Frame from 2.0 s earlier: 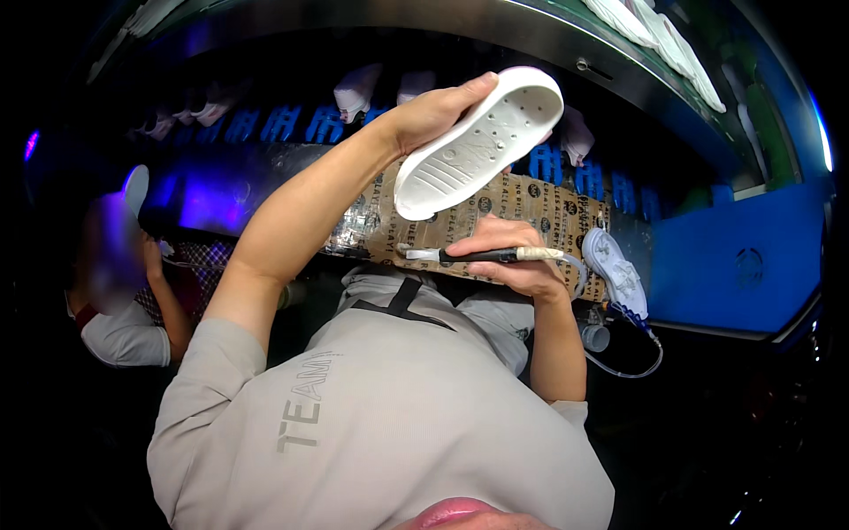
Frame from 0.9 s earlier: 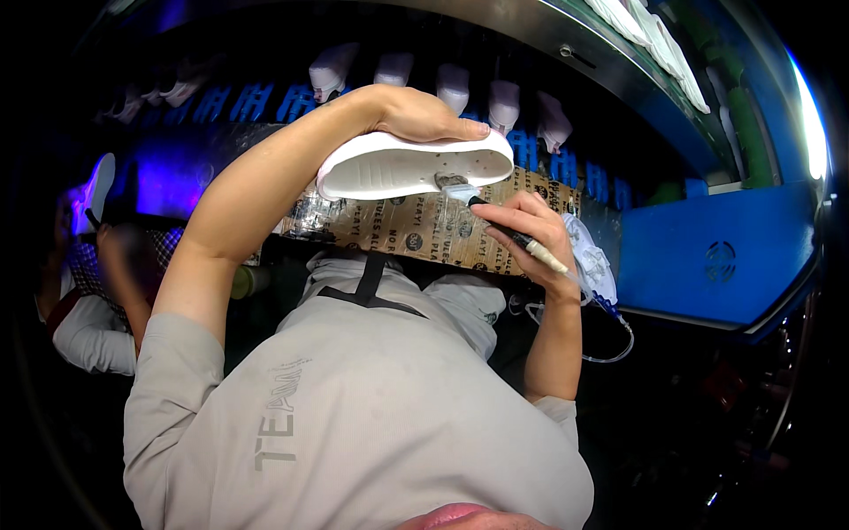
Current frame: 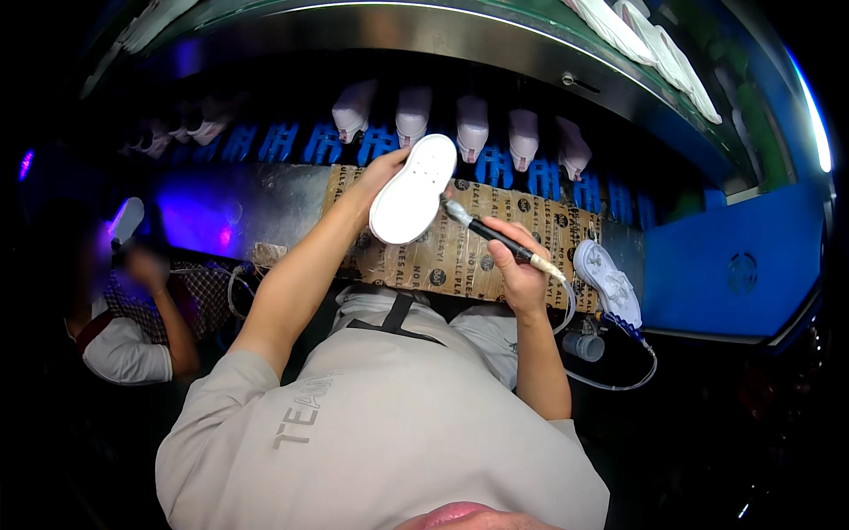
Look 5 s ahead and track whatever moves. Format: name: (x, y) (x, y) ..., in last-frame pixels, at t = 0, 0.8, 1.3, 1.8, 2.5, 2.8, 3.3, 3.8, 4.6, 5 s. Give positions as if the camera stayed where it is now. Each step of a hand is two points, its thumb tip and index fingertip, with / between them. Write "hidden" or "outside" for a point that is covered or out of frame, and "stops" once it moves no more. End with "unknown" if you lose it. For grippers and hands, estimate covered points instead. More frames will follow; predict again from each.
black glue brush with hose: (496, 236) (516, 242) (511, 249) (508, 246) (514, 239) (513, 244) (426, 259) (421, 279) (445, 282) (460, 257)
white shoe sole: (414, 188) outside outside outside outside hidden hidden hidden hidden hidden
white shoe sole with pink trim: hidden hidden (173, 6) outside (315, 48) (400, 243) (408, 235) (397, 188) (460, 181) (450, 207)
left hand: (409, 152)/(444, 165) outside outside outside (215, 63)/(256, 30) (359, 187)/(404, 185) (380, 195)/(423, 195) (361, 149)/(420, 155) (470, 134)/(479, 160) (500, 174)/(479, 187)
right hand: (485, 248)/(483, 223) (510, 242)/(513, 229) (502, 248)/(506, 235) (501, 247)/(505, 236) (509, 239)/(511, 229) (507, 244)/(506, 231) (416, 257)/(409, 237) (410, 277)/(400, 257) (430, 285)/(416, 269) (442, 281)/(429, 260)

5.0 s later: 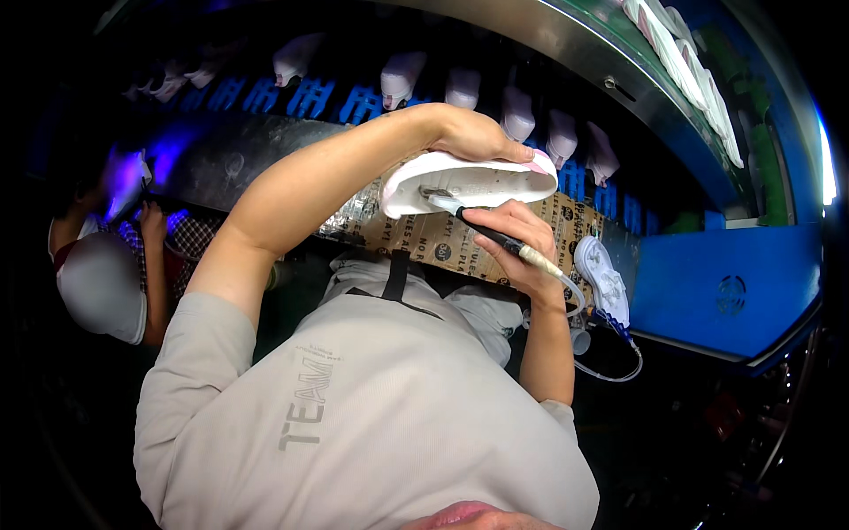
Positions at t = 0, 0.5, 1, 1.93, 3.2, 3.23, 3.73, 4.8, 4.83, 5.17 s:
black glue brush with hose: (491, 233) (510, 236) (534, 234) (552, 243) (506, 234) (506, 233) (506, 227) (593, 267) (600, 267) (597, 259)
white shoe sole with pink trim: (468, 183) (446, 183) (425, 175) (647, 23) stops
white shoe sole with pink trim: hidden hidden hidden hidden outside outside outside (536, 234) (538, 232) (555, 215)
left hand: (540, 159)/(509, 168) (515, 164)/(486, 164) (493, 152)/(467, 158) outside outside outside outside (548, 181)/(560, 205) (550, 178)/(564, 205) (562, 155)/(590, 188)
right hand: (468, 255)/(461, 231) (484, 250)/(478, 227) (507, 248)/(502, 224) (542, 243)/(550, 226) (496, 233)/(505, 216) (496, 232)/(505, 215) (499, 224)/(506, 210) (585, 264)/(594, 250) (591, 258)/(601, 245) (591, 250)/(601, 235)

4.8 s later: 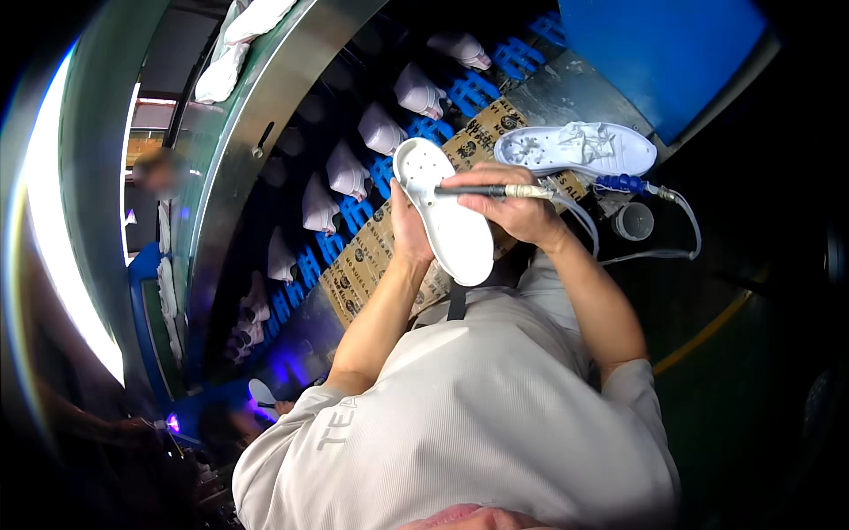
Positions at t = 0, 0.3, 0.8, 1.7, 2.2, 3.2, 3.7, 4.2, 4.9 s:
black glue brush with hose: (483, 191) (450, 205) (389, 316) (392, 302) (412, 288) (405, 263) (391, 347) (421, 295) (359, 248)
white shoe sole with pink trim: (443, 212) (418, 200) (341, 235) (389, 213) (394, 237) (401, 242) (361, 281) (368, 252) (346, 291)
left hand: (388, 180)/(437, 163) (358, 171)/(407, 144) (277, 232)/(309, 201) (328, 198)/(379, 188) (368, 210)/(395, 212) (352, 205)/(389, 196) (322, 252)/(352, 251) (336, 257)/(361, 232) (331, 302)/(349, 310)
right hand: (458, 203)/(446, 184) (432, 210)/(418, 192) (379, 327)/(357, 313) (401, 306)/(370, 303) (421, 296)/(392, 295) (401, 269)/(386, 252) (401, 363)/(374, 344) (425, 305)/(404, 288) (354, 285)/(343, 232)

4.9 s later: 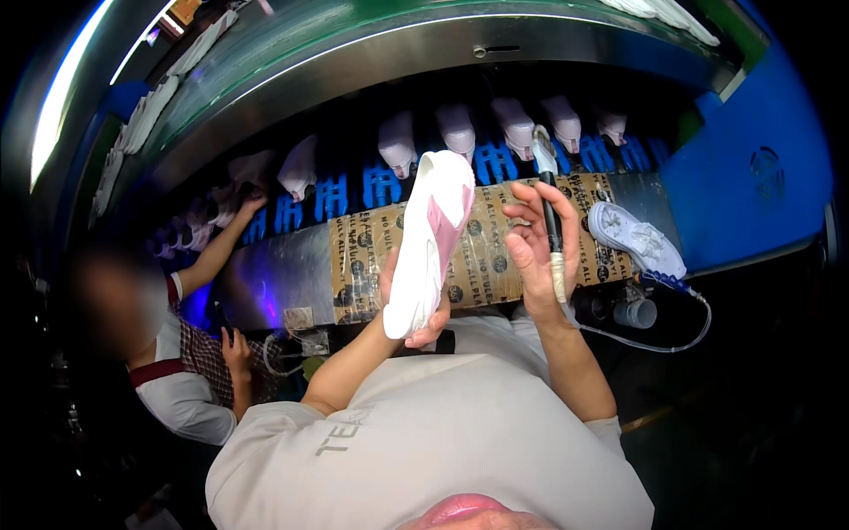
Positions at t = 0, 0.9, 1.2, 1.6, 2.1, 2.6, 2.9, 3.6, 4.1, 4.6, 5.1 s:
black glue brush with hose: (550, 212) (544, 191) (561, 230) (556, 244) (558, 247) (556, 238) (553, 236) (548, 239) (466, 222) (437, 267) (429, 295)
white shoe sole with pink trim: (428, 244) (454, 265) (450, 212) outside outside outside outside outside hidden hidden hidden
white shoe sole with pink trim: hidden hidden hidden (139, 118) (139, 118) (143, 116) (134, 129) (410, 273) (426, 251) (408, 242) (373, 212)
left hand: (393, 245)/(440, 264) (408, 257)/(477, 279) (393, 192)/(457, 197) outside (154, 137)/(128, 140) (144, 120)/(139, 128) (138, 129)/(134, 132) (381, 235)/(415, 222) (384, 223)/(435, 210) (368, 212)/(415, 195) (338, 178)/(401, 164)
right hand: (507, 241)/(539, 188) (519, 193)/(531, 164) (546, 225)/(556, 209) (543, 240)/(550, 221) (548, 244)/(556, 227) (546, 237)/(551, 218) (543, 228)/(549, 212) (541, 243)/(540, 221) (450, 229)/(446, 209) (420, 271)/(409, 250) (417, 298)/(402, 276)

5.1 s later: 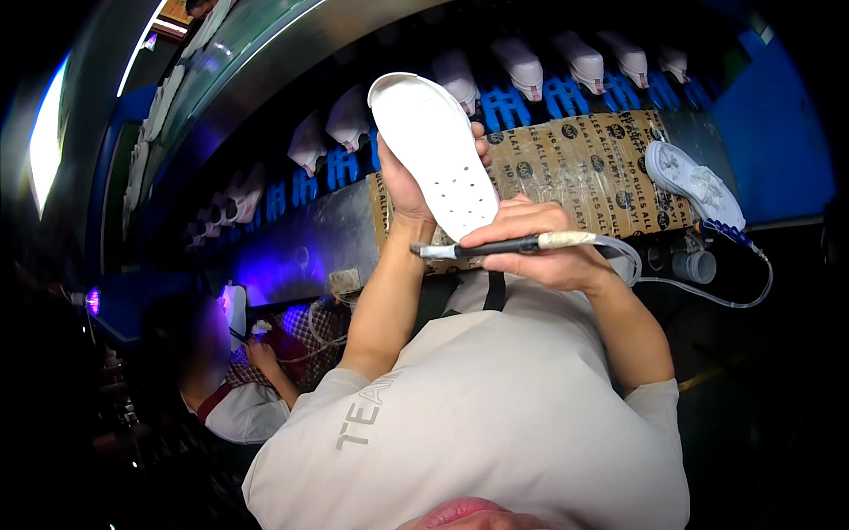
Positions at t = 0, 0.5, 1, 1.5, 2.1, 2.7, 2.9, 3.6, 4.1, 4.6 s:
black glue brush with hose: (501, 246) (542, 219) (557, 194) (552, 188) (511, 215) (533, 245) (564, 242) (499, 208) (515, 258) (552, 260)
white shoe sole with pink trim: (434, 156) (462, 129) (432, 193) (496, 192) (452, 143) (467, 100) (502, 100) (460, 129) (446, 115) (532, 118)
left hand: (385, 126)/(455, 105) (395, 82)/(472, 73) (384, 183)/(446, 183) (463, 186)/(512, 183) (413, 144)/(475, 121) (399, 101)/(496, 91) (437, 97)/(523, 98) (418, 137)/(483, 109) (401, 121)/(489, 101) (455, 102)/(519, 116)
right hand: (489, 250)/(471, 227) (536, 237)/(519, 204) (547, 208)/(540, 180) (534, 192)/(532, 174) (490, 224)/(480, 196) (513, 266)/(491, 241) (543, 258)/(529, 223) (481, 218)/(470, 189) (483, 267)/(478, 233) (520, 276)/(501, 243)

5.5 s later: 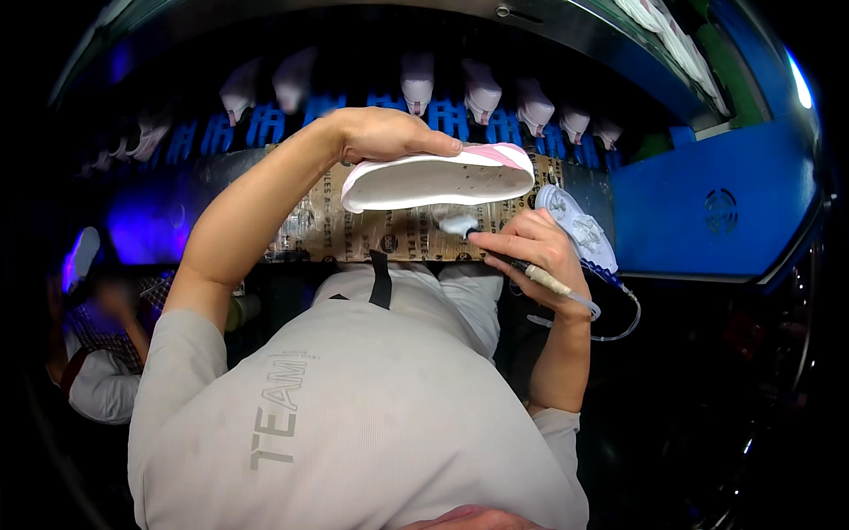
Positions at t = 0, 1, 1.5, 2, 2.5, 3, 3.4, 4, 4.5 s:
black glue brush with hose: (507, 256) (512, 216) (479, 216) (477, 211) (477, 204) (498, 207) (501, 206) (434, 205) (418, 221)
white shoe sole with pink trim: (438, 179) outside outside outside outside outside outside hidden hidden
white shoe sole with pink trim: hidden hidden outside outside outside (316, 32) (393, 179) (403, 188) (392, 151)
left hand: (462, 150)/(441, 160) outside outside outside outside (292, 7)/outside (355, 137)/(412, 135) (368, 136)/(424, 138) (354, 103)/(423, 106)
right hand: (490, 258)/(481, 231) (503, 218)/(510, 201) (474, 222)/(477, 206) (471, 218)/(473, 199) (471, 209)/(472, 193) (492, 209)/(495, 196) (495, 207)/(495, 187) (420, 204)/(418, 176) (404, 228)/(398, 200)

